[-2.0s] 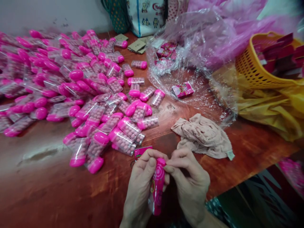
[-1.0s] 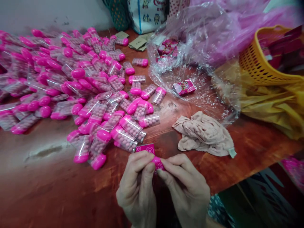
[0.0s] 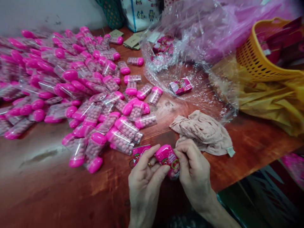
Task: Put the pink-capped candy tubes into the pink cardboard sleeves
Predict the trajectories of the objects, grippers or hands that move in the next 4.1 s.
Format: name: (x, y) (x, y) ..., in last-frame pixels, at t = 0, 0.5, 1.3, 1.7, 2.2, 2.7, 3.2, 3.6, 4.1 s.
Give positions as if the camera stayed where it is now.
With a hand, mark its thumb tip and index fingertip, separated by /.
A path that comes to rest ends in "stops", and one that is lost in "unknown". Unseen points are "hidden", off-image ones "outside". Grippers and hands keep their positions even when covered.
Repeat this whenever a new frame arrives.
pink-capped candy tube: (168, 161) (165, 165) (162, 175) (162, 211) outside (155, 221) (161, 187) (156, 186) (154, 179)
pink printed sleeve: (170, 163) (167, 168) (164, 175) (164, 211) outside (156, 223) (163, 189) (157, 187) (155, 180)
left hand: (169, 163)/(160, 148) (162, 161)/(158, 154) (157, 175)/(155, 172) (156, 209)/(156, 205) unknown
right hand: (179, 151)/(175, 159) (179, 152)/(175, 159) (167, 178)/(157, 174) (169, 215)/(157, 200) unknown

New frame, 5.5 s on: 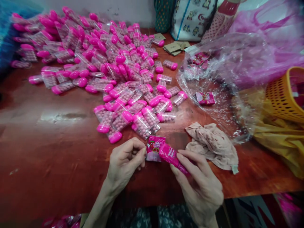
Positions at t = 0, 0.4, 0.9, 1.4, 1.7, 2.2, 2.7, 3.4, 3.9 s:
pink-capped candy tube: (173, 159) (170, 155) (170, 156) (171, 155) (168, 158) (161, 177) (158, 181) (159, 170) (159, 169)
pink printed sleeve: (174, 160) (171, 156) (170, 156) (172, 156) (170, 161) (161, 180) (158, 183) (159, 171) (158, 170)
left hand: (146, 150)/(148, 155) (155, 153)/(162, 150) (154, 152)/(157, 156) (152, 148)/(155, 147) (166, 154)/(164, 139) (169, 173)/(169, 153) (169, 177)/(171, 152) (167, 187)/(169, 159) (166, 174)/(166, 155)
right hand: (176, 167)/(175, 156) (174, 163)/(173, 151) (171, 163)/(169, 151) (171, 163)/(174, 151) (170, 169)/(170, 153) (166, 163)/(166, 165) (171, 167)/(171, 179) (177, 164)/(173, 171) (175, 163)/(172, 172)

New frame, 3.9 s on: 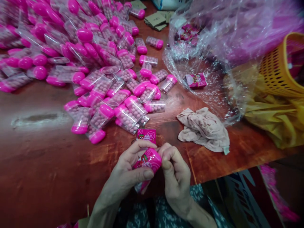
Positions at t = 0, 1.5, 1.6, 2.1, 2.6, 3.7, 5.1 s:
pink-capped candy tube: (147, 168) (147, 186) (139, 173) (141, 171) (147, 179) (154, 157) (156, 164)
pink printed sleeve: (147, 168) (146, 188) (139, 175) (141, 173) (147, 181) (155, 158) (156, 164)
left hand: (155, 173)/(156, 150) (151, 175)/(154, 166) (144, 163)/(150, 156) (137, 153)/(153, 156) (147, 178)/(149, 165) (150, 157)/(150, 149) (171, 175)/(158, 145)
right hand: (165, 158)/(163, 168) (169, 151)/(167, 162) (170, 149)/(165, 157) (151, 154)/(151, 158) (160, 159)/(161, 173) (161, 164)/(152, 149) (168, 155)/(168, 166)

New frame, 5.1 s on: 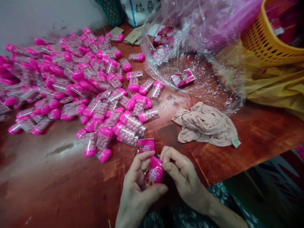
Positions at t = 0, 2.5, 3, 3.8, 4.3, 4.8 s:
pink-capped candy tube: (153, 174) (152, 194) (152, 217) (161, 216) (146, 200) (177, 168)
pink printed sleeve: (153, 174) (151, 198) (151, 224) outside (148, 207) (178, 175)
left hand: (168, 183)/(155, 154) (161, 181)/(165, 189) (165, 206)/(165, 220) (175, 210)/(177, 227) (137, 179)/(158, 193) (183, 178)/(175, 163)

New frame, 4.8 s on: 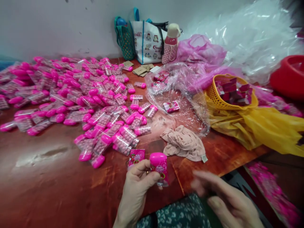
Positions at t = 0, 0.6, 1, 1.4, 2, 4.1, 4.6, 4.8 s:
pink-capped candy tube: (159, 168) (155, 164) (168, 172) (163, 165) (173, 160) (160, 158) (157, 153) (157, 153)
left hand: (162, 174)/(158, 166) (158, 168)/(157, 162) (165, 178)/(165, 180) (165, 169)/(165, 163) (155, 171)/(157, 167) unknown
right hand: (199, 191)/(190, 174) (166, 169)/(159, 153) (171, 160)/(168, 161) (167, 156)/(164, 156) (181, 153)/(176, 149) (164, 150)/(161, 148) (178, 143)/(178, 133) (182, 140)/(177, 137)

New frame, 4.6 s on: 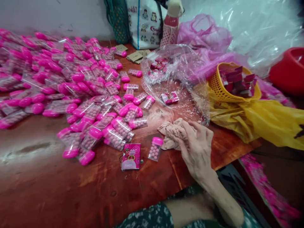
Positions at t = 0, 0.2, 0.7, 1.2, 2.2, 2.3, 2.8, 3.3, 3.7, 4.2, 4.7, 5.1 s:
pink printed sleeve: (131, 156) (131, 156) (131, 156) (131, 156) (135, 155) (146, 149) (134, 161) (137, 164) (136, 169) (132, 171) (136, 167) (137, 169)
right hand: (178, 137)/(177, 126) (182, 134)/(176, 131) (188, 133)/(181, 130) (186, 136)/(182, 129) (150, 154)/(143, 157) (152, 153)/(147, 154) (138, 167)/(139, 165) (143, 161)/(144, 175) (142, 163)/(139, 171) (134, 170)/(132, 183) (136, 168)/(136, 169) (139, 162)/(143, 179)

